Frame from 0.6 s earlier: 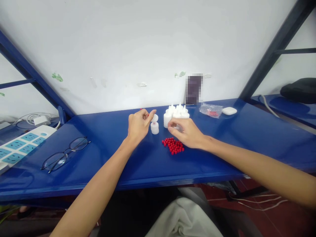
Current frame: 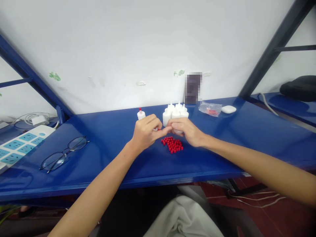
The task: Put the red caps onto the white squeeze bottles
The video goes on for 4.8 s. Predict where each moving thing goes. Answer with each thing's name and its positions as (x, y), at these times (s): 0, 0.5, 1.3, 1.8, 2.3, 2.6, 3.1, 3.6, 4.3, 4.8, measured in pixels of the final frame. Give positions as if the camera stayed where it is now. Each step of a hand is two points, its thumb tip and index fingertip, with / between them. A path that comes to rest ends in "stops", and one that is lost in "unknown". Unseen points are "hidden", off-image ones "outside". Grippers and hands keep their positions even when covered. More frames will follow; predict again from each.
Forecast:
white squeeze bottle: (184, 115) (184, 115) (184, 115) (184, 115) (184, 115) (184, 115) (184, 115) (182, 119) (181, 125) (172, 130)
small red cap: (152, 115) (152, 115) (152, 115) (152, 115) (152, 115) (152, 115) (145, 111) (149, 114) (150, 108) (150, 108)
left hand: (170, 126)/(157, 131) (180, 141)/(166, 141) (174, 135)/(171, 136) (170, 129)/(174, 127) (171, 132)/(171, 131) (173, 134)/(174, 132) (149, 112)/(147, 114) (153, 114)/(151, 116) (163, 130)/(159, 136) (163, 134)/(159, 140)
right hand: (170, 125)/(173, 134) (168, 145)/(177, 147) (169, 137)/(174, 143) (171, 128)/(172, 133) (169, 131)/(173, 136) (170, 133)/(174, 136) (183, 108)/(183, 105) (185, 112)/(187, 114) (179, 121)/(179, 117) (170, 132)/(168, 130)

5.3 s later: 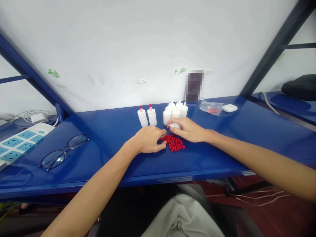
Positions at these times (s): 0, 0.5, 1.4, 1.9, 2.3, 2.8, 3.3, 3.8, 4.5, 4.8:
white squeeze bottle: (175, 126) (174, 126) (175, 127) (175, 126) (177, 129) (178, 134) (176, 132) (175, 127) (175, 130) (175, 131)
left hand: (166, 143)/(159, 142) (167, 141)/(159, 141) (165, 139)/(157, 143) (165, 139)/(155, 143) (166, 131)/(159, 137) (171, 135)/(163, 141) (170, 133)/(162, 140) (147, 129)/(136, 132) (163, 127)/(156, 136) (172, 133)/(161, 138)
right hand: (172, 129)/(167, 128) (171, 129)/(167, 130) (170, 130)/(168, 130) (170, 130)/(168, 130) (172, 132)/(173, 134) (169, 137)/(177, 139) (167, 133)/(172, 137) (167, 128)/(168, 130) (171, 123)/(174, 131) (174, 129)/(177, 136)

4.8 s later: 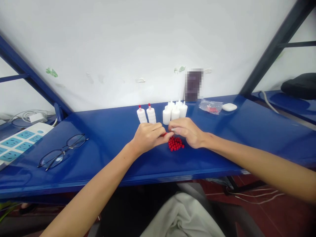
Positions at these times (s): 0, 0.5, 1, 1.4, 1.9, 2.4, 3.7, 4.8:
white squeeze bottle: (175, 130) (177, 135) (178, 135) (175, 132) (182, 118) (186, 119) (177, 137) (176, 124)
left hand: (172, 132)/(160, 137) (175, 138)/(163, 140) (174, 137)/(164, 140) (174, 135)/(164, 140) (142, 119)/(129, 125) (148, 120)/(135, 128) (178, 141)/(165, 139) (139, 113)/(131, 123)
right hand: (173, 128)/(177, 135) (169, 138)/(175, 141) (171, 139)/(180, 140) (169, 136)/(170, 136) (175, 119)/(172, 117) (176, 124)/(176, 120) (167, 140)/(173, 143) (170, 126)/(167, 124)

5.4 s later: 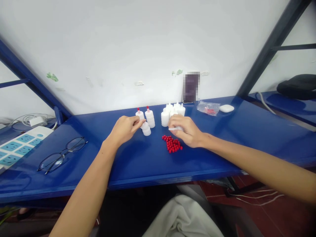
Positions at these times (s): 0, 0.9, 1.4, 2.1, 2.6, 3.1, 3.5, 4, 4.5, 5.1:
white squeeze bottle: (176, 128) (168, 124) (169, 125) (151, 125) (140, 125) (140, 127) (138, 124) stops
small red cap: (143, 126) (143, 126) (143, 126) (143, 126) (136, 115) (137, 117) stops
left hand: (144, 121)/(134, 129) (142, 118)/(131, 125) (167, 129)/(161, 129) (165, 134)/(171, 132) (141, 114)/(138, 115) (142, 116)/(139, 118) (160, 132)/(162, 132) (161, 139)/(162, 136) (162, 132)/(164, 129) (166, 135)/(170, 132)
right hand: (173, 131)/(175, 135) (165, 131)/(158, 123) (168, 128)/(164, 128) (164, 133)/(169, 135) (170, 128)/(166, 127) (172, 124)/(168, 129) (168, 122)/(166, 129) (170, 125)/(168, 131) (168, 130)/(172, 135) (165, 133)/(165, 134)

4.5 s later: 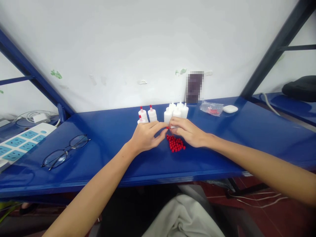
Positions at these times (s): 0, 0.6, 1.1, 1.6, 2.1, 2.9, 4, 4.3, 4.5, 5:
white squeeze bottle: (185, 112) (185, 112) (185, 112) (185, 112) (185, 112) (189, 115) (188, 119) (187, 120) (188, 118) (189, 113)
small red cap: (140, 117) (140, 117) (135, 108) (137, 112) (139, 112) (136, 112) (139, 113) stops
left hand: (165, 131)/(166, 128) (169, 134)/(173, 131) (140, 107)/(135, 111) (140, 112)/(138, 114) (141, 113)/(140, 114) (139, 111)/(138, 113) (156, 124)/(150, 133) (168, 136)/(171, 135) (165, 136)/(172, 135) (163, 136)/(173, 135)
right hand: (172, 129)/(175, 134) (168, 132)/(168, 133) (194, 96)/(197, 99) (191, 97)/(197, 101) (192, 99)/(193, 102) (187, 110)/(188, 110) (182, 115)/(185, 117) (181, 119)/(181, 117) (181, 121)/(181, 121) (181, 116)/(180, 118)

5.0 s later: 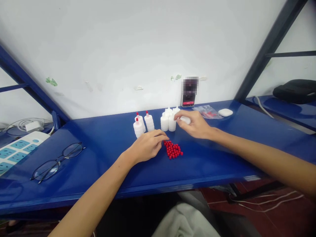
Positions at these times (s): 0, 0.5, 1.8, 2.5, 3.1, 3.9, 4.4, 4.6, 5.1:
white squeeze bottle: (185, 120) (183, 128) (177, 131) (176, 132) (176, 133) (174, 134) (174, 133) (174, 133) (170, 134)
small red cap: hidden hidden (165, 145) (165, 144) (163, 141) (167, 132) stops
left hand: (160, 142)/(170, 141) (164, 147)/(172, 143) (164, 145)/(166, 146) (166, 145)/(167, 145) (165, 143)/(168, 141) (166, 132)/(169, 131) (169, 135)/(173, 134) (169, 135)/(174, 133) (164, 134)/(168, 133)
right hand: (178, 121)/(176, 123) (175, 129)/(179, 133) (172, 133)/(174, 136) (172, 134)/(175, 137) (171, 137)/(172, 137) (168, 140)/(171, 137) (166, 135)/(171, 140) (166, 134)/(168, 139) (169, 132)/(174, 133)

